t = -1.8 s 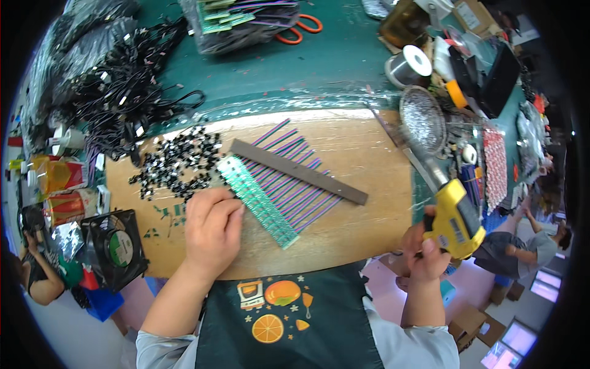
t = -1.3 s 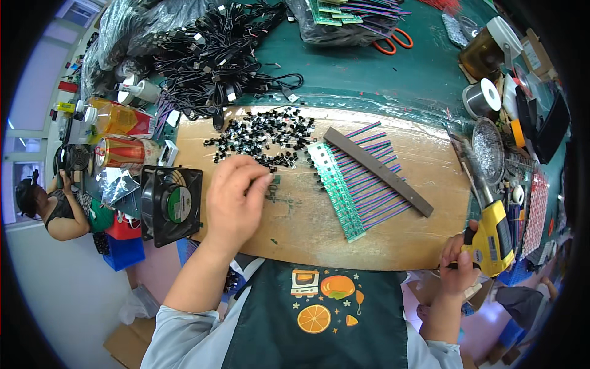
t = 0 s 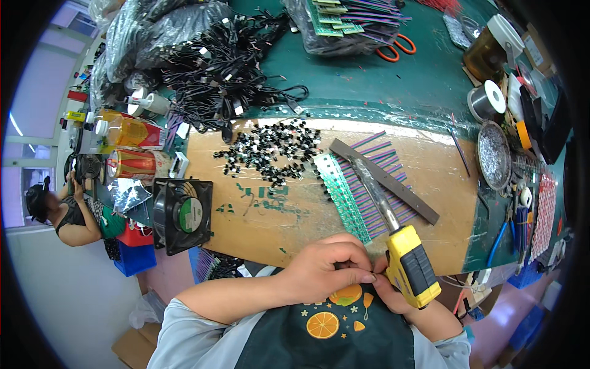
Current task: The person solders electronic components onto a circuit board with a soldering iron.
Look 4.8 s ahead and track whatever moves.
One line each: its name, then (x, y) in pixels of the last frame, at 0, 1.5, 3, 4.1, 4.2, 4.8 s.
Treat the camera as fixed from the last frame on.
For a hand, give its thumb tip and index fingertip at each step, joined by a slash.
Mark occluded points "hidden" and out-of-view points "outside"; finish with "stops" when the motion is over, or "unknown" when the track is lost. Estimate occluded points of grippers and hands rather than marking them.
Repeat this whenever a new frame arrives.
yellow soldering gun: (404, 247) (400, 231) (403, 263) (407, 264) (410, 265) (433, 247)
small black electronic component: (375, 275) (373, 270) (335, 205) stops
left hand: (369, 280)/(366, 272) (355, 281)/(368, 270) (326, 213)/(327, 207) (327, 211)/(328, 207) (327, 211)/(327, 206) (273, 198)/(269, 195)
right hand: (366, 281)/(369, 273) (372, 274)/(373, 265) (380, 297)/(384, 287) (386, 295)/(388, 287) (389, 295)/(390, 287) (410, 282)/(411, 250)

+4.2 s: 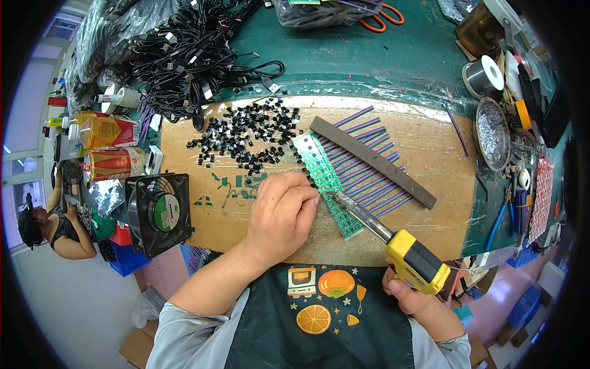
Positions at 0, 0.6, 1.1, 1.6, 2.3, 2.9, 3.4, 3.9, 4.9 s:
yellow soldering gun: (406, 251) (429, 233) (417, 238) (394, 233) (401, 255) (398, 255) (400, 256) (401, 257) (493, 215)
small black electronic component: hidden (253, 183) (309, 230) (364, 274) (322, 200) stops
left hand: (312, 198)/(311, 193) (253, 188)/(247, 184) (295, 232)/(299, 230) (352, 278)/(362, 271) (313, 205)/(313, 201) unknown
right hand: (384, 284)/(385, 275) (406, 272)/(405, 236) (384, 278)/(389, 262) (363, 271)/(366, 264) (376, 292)/(383, 287) (376, 289)/(382, 283) (379, 289)/(383, 281) (377, 292)/(383, 269) (466, 247)/(469, 213)

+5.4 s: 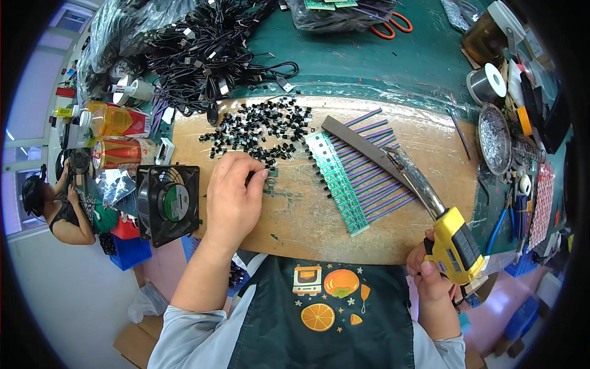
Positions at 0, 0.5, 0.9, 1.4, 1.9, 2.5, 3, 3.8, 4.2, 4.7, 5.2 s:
yellow soldering gun: (450, 228) (406, 245) (396, 238) (398, 229) (403, 251) (403, 266) (401, 263) (405, 264) (405, 265) (403, 263) (447, 252)
small black electronic component: (268, 169) (323, 221) (369, 263) (368, 269) (332, 209) stops
left hand: (259, 170)/(255, 169) (353, 253)/(352, 247) (363, 262)/(362, 259) (357, 268)/(363, 261) (324, 212)/(323, 207) (323, 208)/(326, 203) unknown
right hand: (420, 265)/(425, 226) (363, 282)/(372, 269) (361, 275)/(371, 248) (366, 271)/(369, 260) (372, 293)/(378, 278) (381, 297)/(382, 280) (379, 294)/(382, 282) (381, 293)/(387, 291) (382, 293)/(387, 291) (382, 293)/(387, 291) (422, 283)/(425, 263)

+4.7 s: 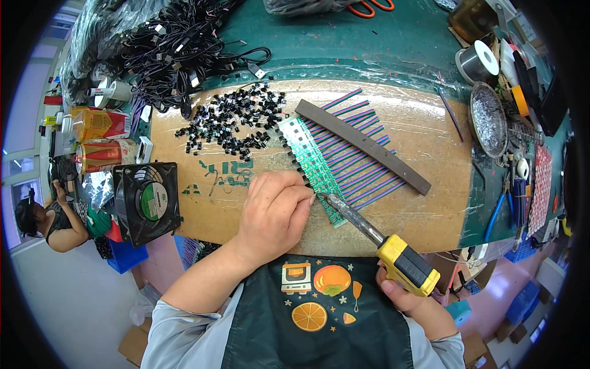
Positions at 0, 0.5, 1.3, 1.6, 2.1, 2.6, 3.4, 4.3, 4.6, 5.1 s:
yellow soldering gun: (395, 254) (442, 241) (467, 203) (453, 211) (380, 226) (392, 212) (399, 258) stops
small black electronic component: hidden hidden (247, 155) (252, 161) (355, 262) (363, 261) (320, 202) stops
left hand: (305, 198)/(307, 192) (304, 197)/(306, 193) (241, 162)/(237, 156) (243, 165)/(240, 161) (347, 264)/(342, 258) (348, 266)/(357, 257) (310, 205)/(309, 201) (311, 205)/(310, 201) unknown
right hand: (374, 285)/(379, 283) (416, 274)/(418, 253) (439, 242)/(440, 204) (424, 251)/(427, 209) (353, 264)/(361, 231) (361, 259)/(363, 246) (376, 290)/(384, 285) (378, 285)/(382, 282) stops

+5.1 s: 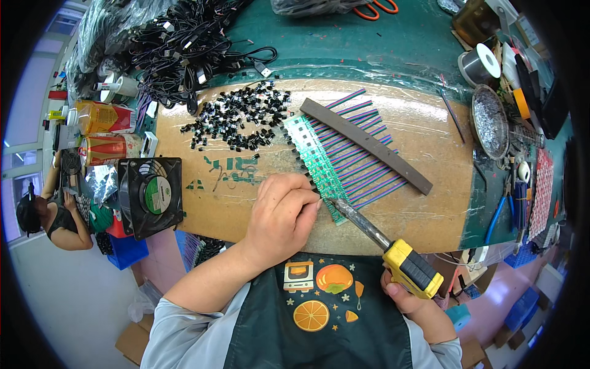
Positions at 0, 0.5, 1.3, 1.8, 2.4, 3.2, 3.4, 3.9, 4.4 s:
yellow soldering gun: (402, 258) (524, 212) (463, 216) (447, 223) (402, 215) (406, 236) (402, 260) stops
small black electronic component: hidden hidden (261, 156) (303, 199) (364, 261) (324, 210) (324, 207) (324, 207) hidden
left hand: (313, 202)/(313, 199) (307, 204)/(307, 200) (257, 163)/(253, 160) (277, 197)/(279, 184) (349, 263)/(361, 257) (318, 217)/(318, 212) (314, 209)/(315, 205) (314, 211)/(314, 205) unknown
right hand: (380, 287)/(383, 284) (499, 223)/(506, 201) (433, 256)/(434, 212) (403, 265)/(417, 219) (361, 262)/(360, 249) (374, 278)/(380, 266) (378, 292)/(387, 288) (378, 291)/(381, 273) (377, 290)/(380, 279)

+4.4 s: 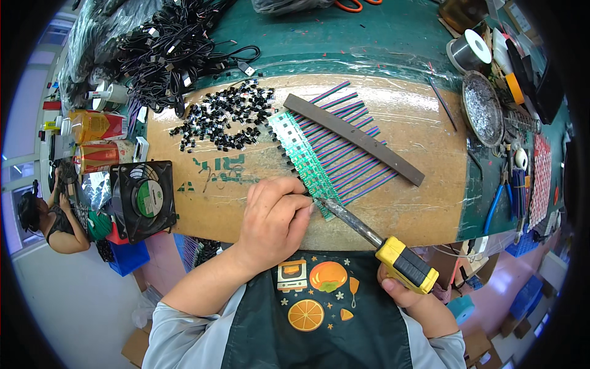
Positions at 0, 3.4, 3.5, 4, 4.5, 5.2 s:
yellow soldering gun: (395, 255) (400, 253) (400, 253) (400, 254) (475, 225) (467, 194)
right hand: (375, 285)/(378, 274) (380, 283)/(381, 275) (381, 282)/(382, 275) (380, 283)/(382, 277) (444, 259)/(447, 217) (446, 233)/(440, 193)

